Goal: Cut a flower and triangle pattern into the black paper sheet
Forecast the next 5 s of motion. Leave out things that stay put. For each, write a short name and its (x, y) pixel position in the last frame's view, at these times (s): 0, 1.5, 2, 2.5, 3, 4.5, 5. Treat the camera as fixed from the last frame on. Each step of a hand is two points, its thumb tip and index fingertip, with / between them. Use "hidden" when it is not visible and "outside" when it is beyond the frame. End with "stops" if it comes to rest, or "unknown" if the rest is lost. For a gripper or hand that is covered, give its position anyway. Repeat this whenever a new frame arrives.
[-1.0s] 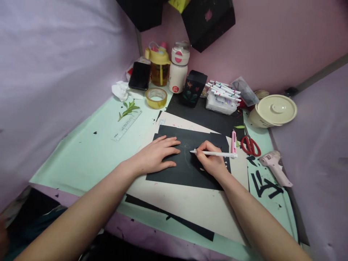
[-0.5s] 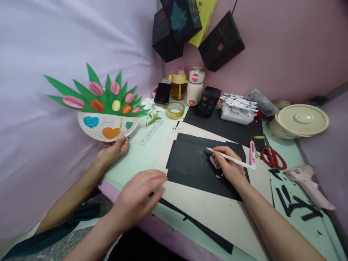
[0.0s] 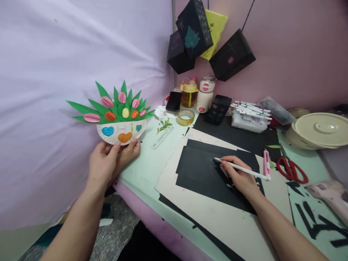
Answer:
paper plate flower basket: (119, 120) (193, 112) (192, 112) (192, 112) (192, 112) stops
left hand: (119, 142)/(118, 142) (188, 127)/(185, 124) (188, 127)/(185, 124) stops

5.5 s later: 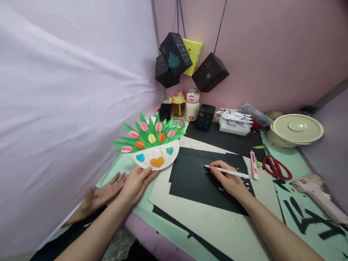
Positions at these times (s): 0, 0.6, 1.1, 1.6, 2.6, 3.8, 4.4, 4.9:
white pen: (226, 171) (230, 173) (231, 173) (234, 167) (259, 167) (250, 176) (251, 177) (246, 177)
paper plate flower basket: (153, 146) (123, 186) (77, 241) hidden hidden hidden hidden hidden
black paper sheet with cutouts: (208, 178) (208, 178) (208, 178) (208, 178) (207, 171) stops
left hand: (153, 165)/(151, 155) (125, 216)/(121, 201) (113, 256)/(110, 250) unknown
right hand: (211, 167)/(210, 169) (212, 169)/(211, 169) (212, 168)/(211, 169) (217, 162)/(217, 164) (242, 160)/(242, 160) (238, 162)/(235, 160) (239, 165)/(235, 163) (234, 166)/(230, 164)

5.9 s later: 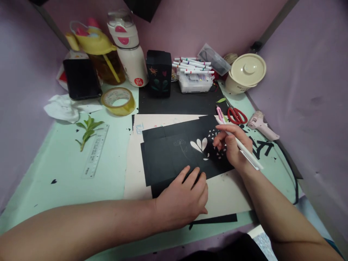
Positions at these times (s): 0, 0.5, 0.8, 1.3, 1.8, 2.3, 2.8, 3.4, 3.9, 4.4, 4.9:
white pen: (238, 143) (242, 145) (250, 155) (211, 132) (203, 132) (201, 134) stops
left hand: (209, 211)/(206, 185) (213, 216)/(210, 200) (199, 197)/(194, 174) (193, 194)/(186, 180) (191, 193)/(188, 168) stops
right hand: (227, 134)/(216, 128) (226, 134)/(213, 132) (220, 144)/(221, 139) (193, 140)/(192, 141) (188, 140)/(187, 141) (186, 142)/(185, 143) (185, 142)/(184, 143) (189, 143)/(189, 145) (186, 142)/(185, 143) (185, 142)/(183, 144) (188, 145)/(187, 147)

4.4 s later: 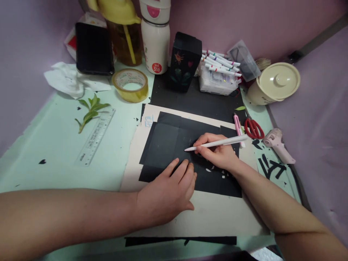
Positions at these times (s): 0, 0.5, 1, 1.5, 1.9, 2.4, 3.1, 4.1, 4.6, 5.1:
white pen: (216, 143) (219, 143) (224, 141) (233, 138) hidden hidden hidden hidden hidden hidden
black paper sheet with cutouts: (189, 153) (189, 153) (189, 153) (189, 153) (189, 153) (189, 153) (179, 164) (181, 160) (186, 162) (188, 165)
left hand: (193, 206)/(195, 175) (193, 206)/(195, 175) (193, 205)/(194, 175) (194, 205)/(194, 174) (193, 204)/(194, 174) (192, 201)/(200, 176) (142, 136)/(133, 121) (143, 146)/(150, 141) (143, 177)/(150, 165) (135, 168)/(144, 158)
right hand: (197, 147)/(195, 149) (200, 151)/(199, 153) (201, 150)/(202, 154) (202, 146)/(202, 149) (209, 135)/(202, 132) (224, 172)/(224, 159) (218, 176)/(215, 165) (216, 174)/(215, 162) (238, 173)/(241, 158) (261, 179)/(264, 167)

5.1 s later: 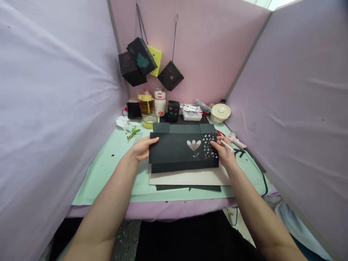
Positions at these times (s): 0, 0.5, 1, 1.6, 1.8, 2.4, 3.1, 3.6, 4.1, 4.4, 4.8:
white pen: (227, 146) (221, 149) (217, 142) (198, 130) stops
black paper sheet with cutouts: (183, 149) (179, 155) (179, 155) (179, 156) (179, 156) (180, 150) (181, 150) (181, 151) (184, 161) stops
left hand: (161, 139)/(163, 138) (163, 145)/(163, 142) (161, 147)/(162, 142) (158, 148)/(160, 142) (158, 147)/(156, 136) (157, 135)/(153, 120) (153, 136)/(151, 124) (152, 137)/(151, 126) (161, 145)/(161, 135) (169, 157)/(169, 143) (167, 160)/(171, 145)
right hand: (211, 141)/(216, 140) (217, 147)/(218, 143) (213, 143)/(214, 138) (206, 129)/(207, 126) (211, 130)/(213, 128) (203, 138)/(206, 133) (208, 137)/(208, 139) (209, 138)/(207, 139) (223, 132)/(222, 131) (208, 129)/(210, 129) (213, 129)/(210, 129)

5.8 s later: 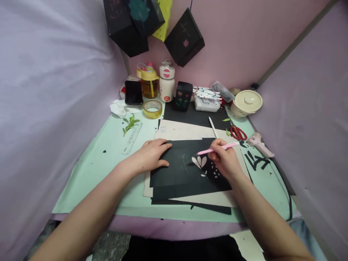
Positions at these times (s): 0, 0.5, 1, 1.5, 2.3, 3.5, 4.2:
pink craft knife: (219, 149) (212, 145) (201, 141) (204, 145) (199, 148) (198, 154) (202, 156)
left hand: (169, 163)/(173, 145) (187, 166)/(188, 144) (187, 165)/(186, 143) (185, 164)/(185, 143) (185, 164)/(186, 144) (184, 164)/(185, 143) (180, 159)/(180, 157)
right hand: (210, 144)/(213, 148) (203, 148)/(205, 152) (195, 149)/(194, 149) (193, 152)/(193, 150) (194, 154)/(193, 152) (191, 158)/(187, 157) (190, 157)/(188, 157)

